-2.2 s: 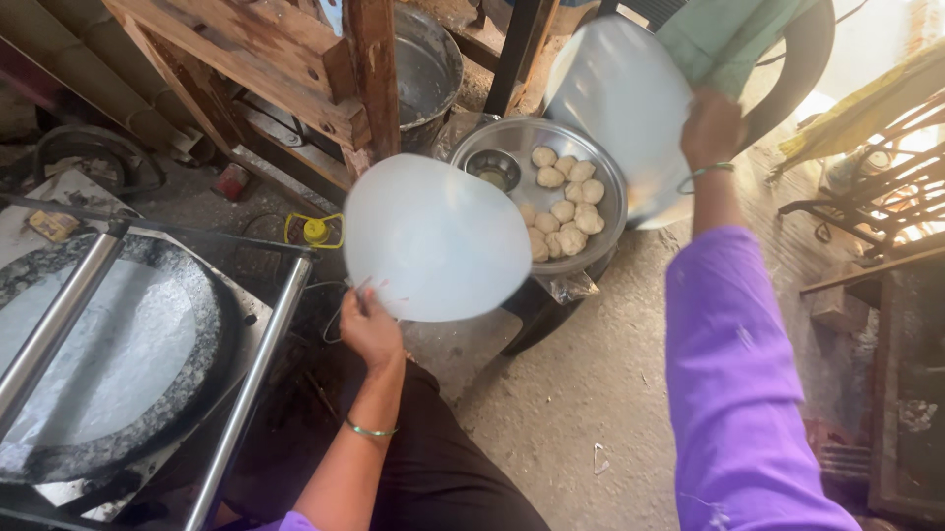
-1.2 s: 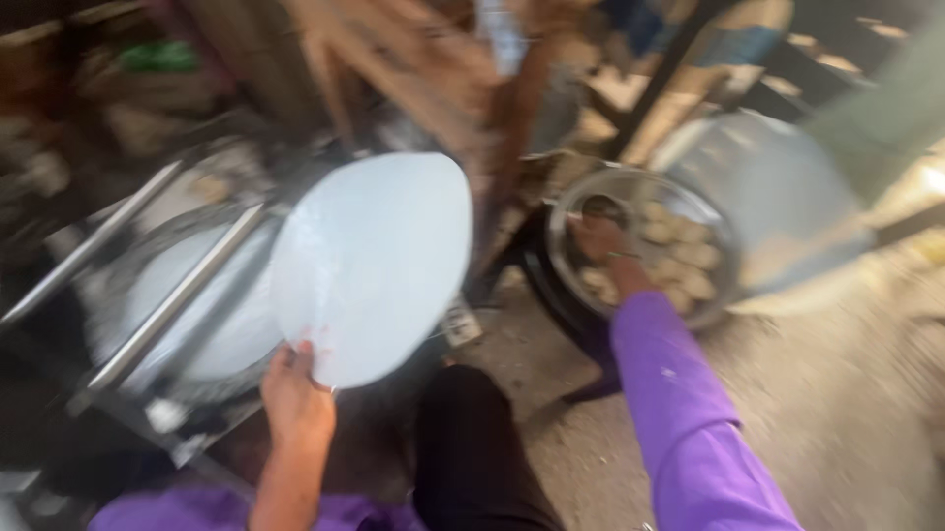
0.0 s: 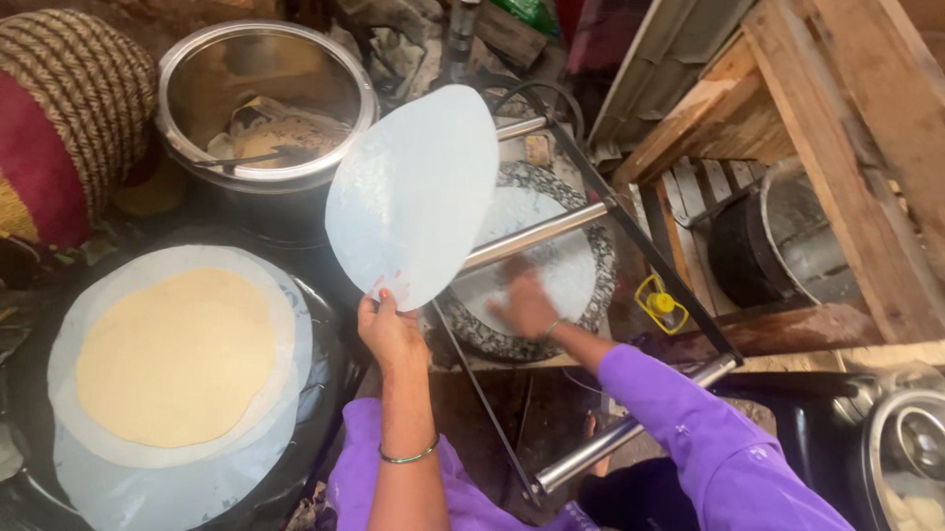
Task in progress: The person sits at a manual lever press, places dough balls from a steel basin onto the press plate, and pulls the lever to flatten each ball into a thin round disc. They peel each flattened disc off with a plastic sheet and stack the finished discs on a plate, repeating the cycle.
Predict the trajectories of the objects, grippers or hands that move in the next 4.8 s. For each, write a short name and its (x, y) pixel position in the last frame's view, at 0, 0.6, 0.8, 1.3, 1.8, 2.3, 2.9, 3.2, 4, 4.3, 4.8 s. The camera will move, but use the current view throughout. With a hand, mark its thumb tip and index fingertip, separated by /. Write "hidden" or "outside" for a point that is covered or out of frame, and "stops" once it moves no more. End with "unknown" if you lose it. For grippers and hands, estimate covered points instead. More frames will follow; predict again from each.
round translucent plastic sheet: (412, 195) (465, 213) (510, 251) (510, 263) (497, 250) (494, 250) (463, 221) (429, 205) (445, 204) stops
piece of pale dough: hidden hidden hidden hidden (900, 520) (860, 500) (802, 385) (544, 262) (514, 255) stops
left hand: (386, 290)/(382, 276) (401, 275)/(398, 263) (428, 279)/(426, 265) (425, 291)/(435, 281) (427, 289)/(438, 277) (430, 291)/(436, 276) (407, 284)/(409, 278) (388, 282)/(390, 267) (405, 280)/(402, 267) stops
right hand: (485, 293)/(514, 261) (532, 301)/(529, 277) (618, 296)/(602, 276) (547, 328)/(567, 290) (560, 358)/(563, 341) (846, 496)/(831, 468) (778, 386)/(772, 369) (531, 271)/(538, 252) (489, 267)/(511, 249) (479, 262)/(500, 252) (469, 282)/(481, 252)

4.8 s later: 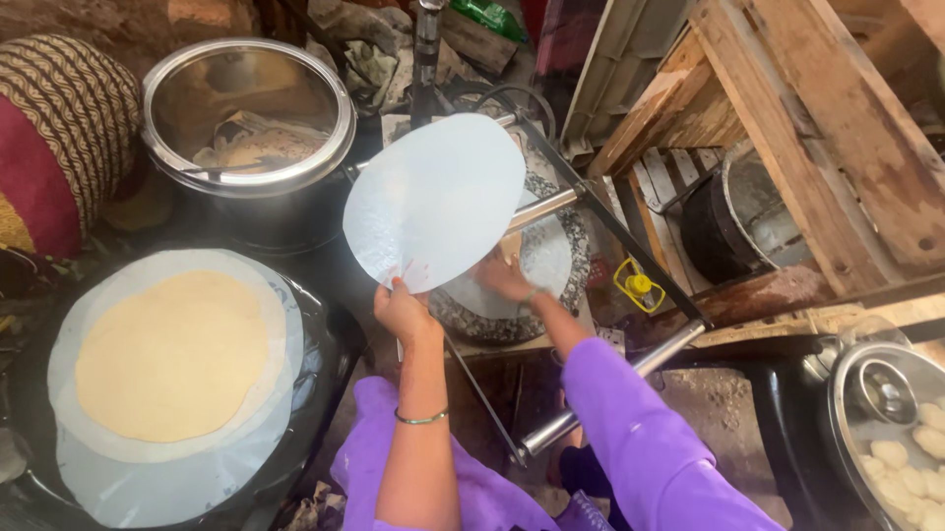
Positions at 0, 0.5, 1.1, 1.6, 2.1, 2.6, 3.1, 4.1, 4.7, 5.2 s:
round translucent plastic sheet: (434, 202) (495, 223) (590, 276) (544, 270) (552, 287) (553, 278) (546, 276) (525, 264) (542, 251) (507, 305)
left hand: (401, 277)/(396, 264) (431, 266)/(433, 253) (467, 255)/(472, 260) (459, 252)/(446, 261) (476, 263)/(446, 268) (489, 265)/(489, 268) (470, 252)/(458, 240) (459, 266)/(449, 252) (479, 264)/(461, 246) (496, 262)/(494, 249)
right hand: (460, 277)/(470, 248) (563, 272)/(603, 216) (664, 310)/(660, 303) (604, 305)/(599, 298) (622, 316)/(614, 310) (622, 328)/(615, 315) (612, 312)/(603, 302) (548, 282)/(567, 281) (471, 262)/(490, 252) (548, 221)/(490, 228)

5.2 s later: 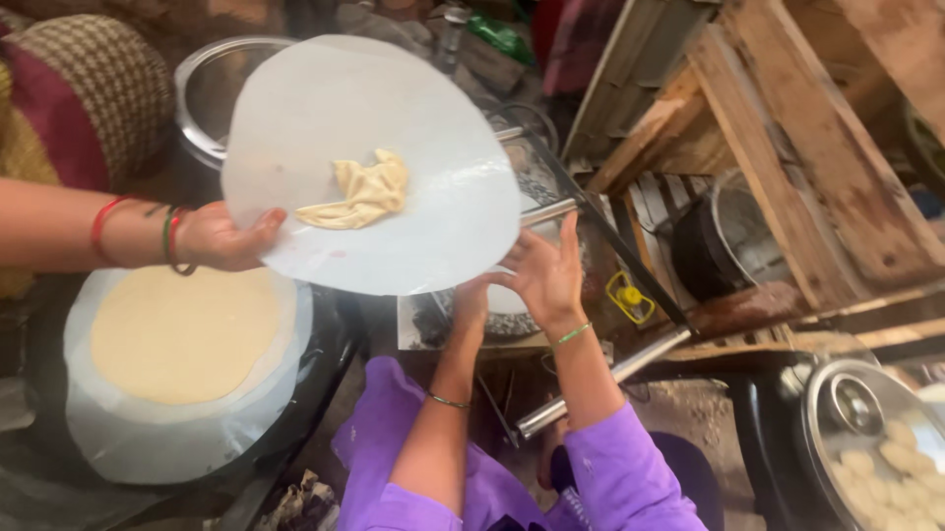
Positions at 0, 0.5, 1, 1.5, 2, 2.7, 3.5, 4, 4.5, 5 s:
round translucent plastic sheet: (505, 298) (507, 272) (508, 244) stops
round translucent plastic sheet: (371, 165) (462, 215) (541, 307) (543, 317) (572, 322) (579, 325) (572, 312) (610, 336) (556, 318) (573, 326)
crumpled piece of dough: (362, 193) (446, 231) (527, 309) (536, 320) (556, 321) (548, 323) (535, 333) (632, 345) (836, 413) (849, 471)
left hand: (496, 261)/(494, 250) (453, 271)/(467, 249) (488, 294)/(520, 282) (475, 310)/(521, 299) (470, 296)/(531, 285) (469, 298)/(526, 292) (460, 295)/(498, 279) (516, 308)/(538, 294) (502, 311)/(503, 289) (508, 315)/(516, 292)
right hand: (549, 221)/(494, 225) (536, 288)/(530, 262) (537, 340)/(585, 287) (521, 328)/(523, 304) (559, 309)/(546, 300) (528, 327)/(536, 321) (520, 326)/(519, 325) (611, 331)/(606, 329) (816, 386)/(811, 387) (710, 374)/(679, 382)

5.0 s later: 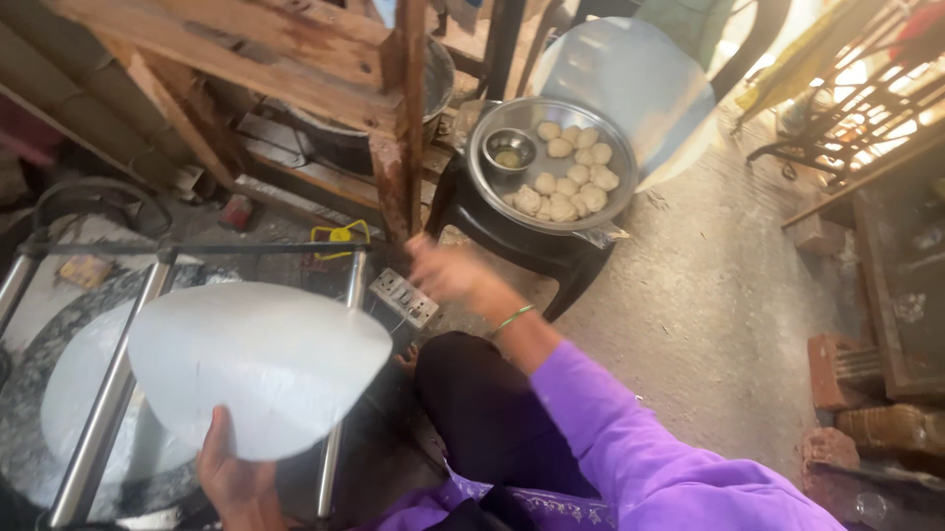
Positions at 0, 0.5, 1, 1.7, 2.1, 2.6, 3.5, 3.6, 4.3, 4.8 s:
round translucent plastic sheet: (257, 366) (252, 388) (267, 344) (576, 151) (515, 179) stops
press lever frame with steel rollers: (115, 386) (115, 386) (115, 386) (110, 376) (93, 388) (87, 388) (128, 376) stops
long dark stick: hidden hidden hidden hidden hidden hidden hidden (429, 218) (405, 243) (408, 252)
left hand: (219, 413)/(209, 381) (212, 429)/(217, 387) (242, 408)/(248, 383) (356, 363)/(356, 382) (373, 386)/(362, 395) (369, 382)/(351, 393) (385, 407)/(364, 418) stops
right hand: (410, 237)/(406, 263) (359, 313)/(343, 316) (378, 308)/(372, 300) (606, 151)/(594, 144) (460, 206)/(459, 201) (417, 236)/(421, 239) (420, 154)/(466, 137) (430, 163)/(459, 148) (405, 219)/(413, 215) (407, 227)/(416, 222)

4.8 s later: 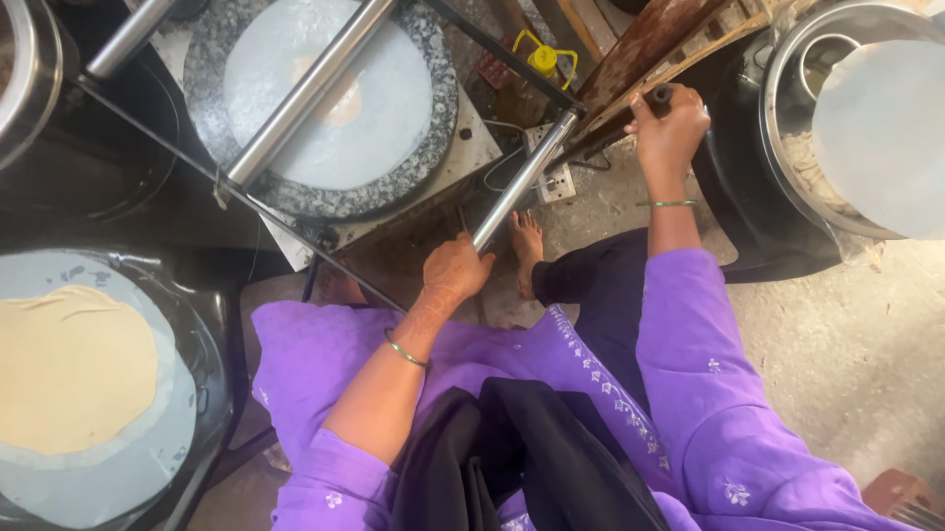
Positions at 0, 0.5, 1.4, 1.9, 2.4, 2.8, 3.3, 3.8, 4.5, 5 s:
long dark stick: (614, 127) (608, 135) (619, 97) (626, 95) (634, 106) (646, 98) (642, 97) (636, 96) (648, 109) (648, 109)
left hand: (492, 257)/(463, 248) (494, 254)/(466, 244) (495, 245)/(470, 252) (493, 246)/(467, 252) (491, 247)/(465, 253) (489, 250)/(462, 255) (491, 249)/(466, 253) (499, 245)/(473, 251) (499, 242)/(475, 244) (285, 215)/(262, 216)
right hand: (634, 99)/(648, 100) (636, 102)/(653, 103) (650, 71)/(664, 73) (651, 76)/(668, 72) (653, 79)/(678, 77) (661, 77)/(681, 77) (674, 65)/(700, 67) (693, 38)/(714, 36) (672, 68)/(692, 71) (472, 200)/(476, 205)

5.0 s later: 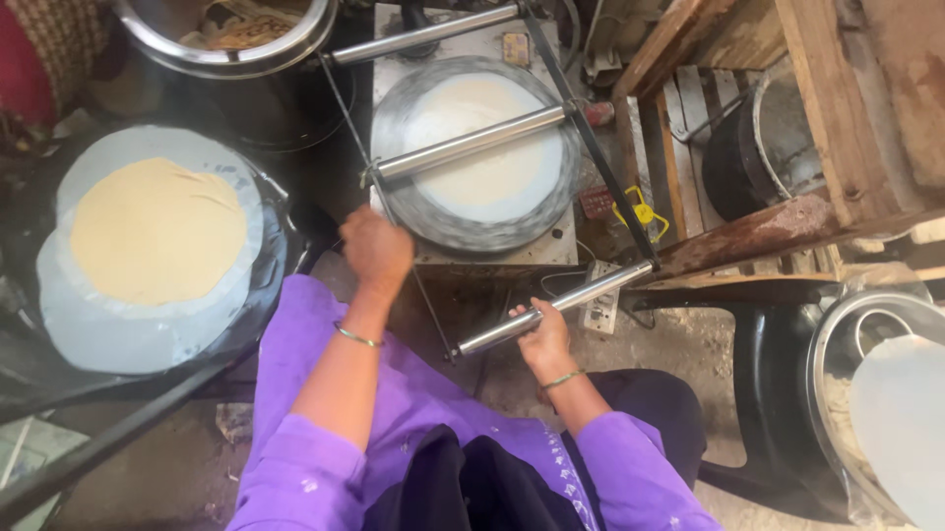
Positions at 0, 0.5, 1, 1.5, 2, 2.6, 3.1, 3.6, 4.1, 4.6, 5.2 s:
round translucent plastic sheet: (480, 148) (480, 148) (480, 148) (480, 148) (480, 148) (467, 153) (470, 151) (476, 149) (511, 195) (507, 204) (493, 196)
round translucent plastic sheet: hidden hidden hidden hidden hidden (465, 152) (468, 150) (473, 148) (513, 200) (512, 207) (545, 220)
piece of pale dough: (475, 148) (475, 148) (475, 148) (475, 148) (475, 148) (469, 158) (472, 154) (473, 151) (509, 194) stops
left hand: (389, 221)/(372, 213) (386, 282)/(375, 268) (394, 239)/(385, 235) (394, 237)/(386, 233) (382, 236)/(384, 236) (503, 214)/(499, 208) (501, 206)/(499, 207) (502, 203)/(500, 206) (545, 242)/(538, 210) (538, 235)/(532, 215) (504, 199)/(511, 204)
right hand: (533, 292)/(533, 298) (532, 277)/(533, 287) (555, 276)/(545, 281) (552, 280)/(546, 286) (552, 288)/(547, 289) (545, 163)/(550, 177) (546, 137)/(572, 161) (543, 122)/(534, 128) (574, 218)/(563, 219) (561, 232)/(548, 230) (573, 226)/(561, 223)

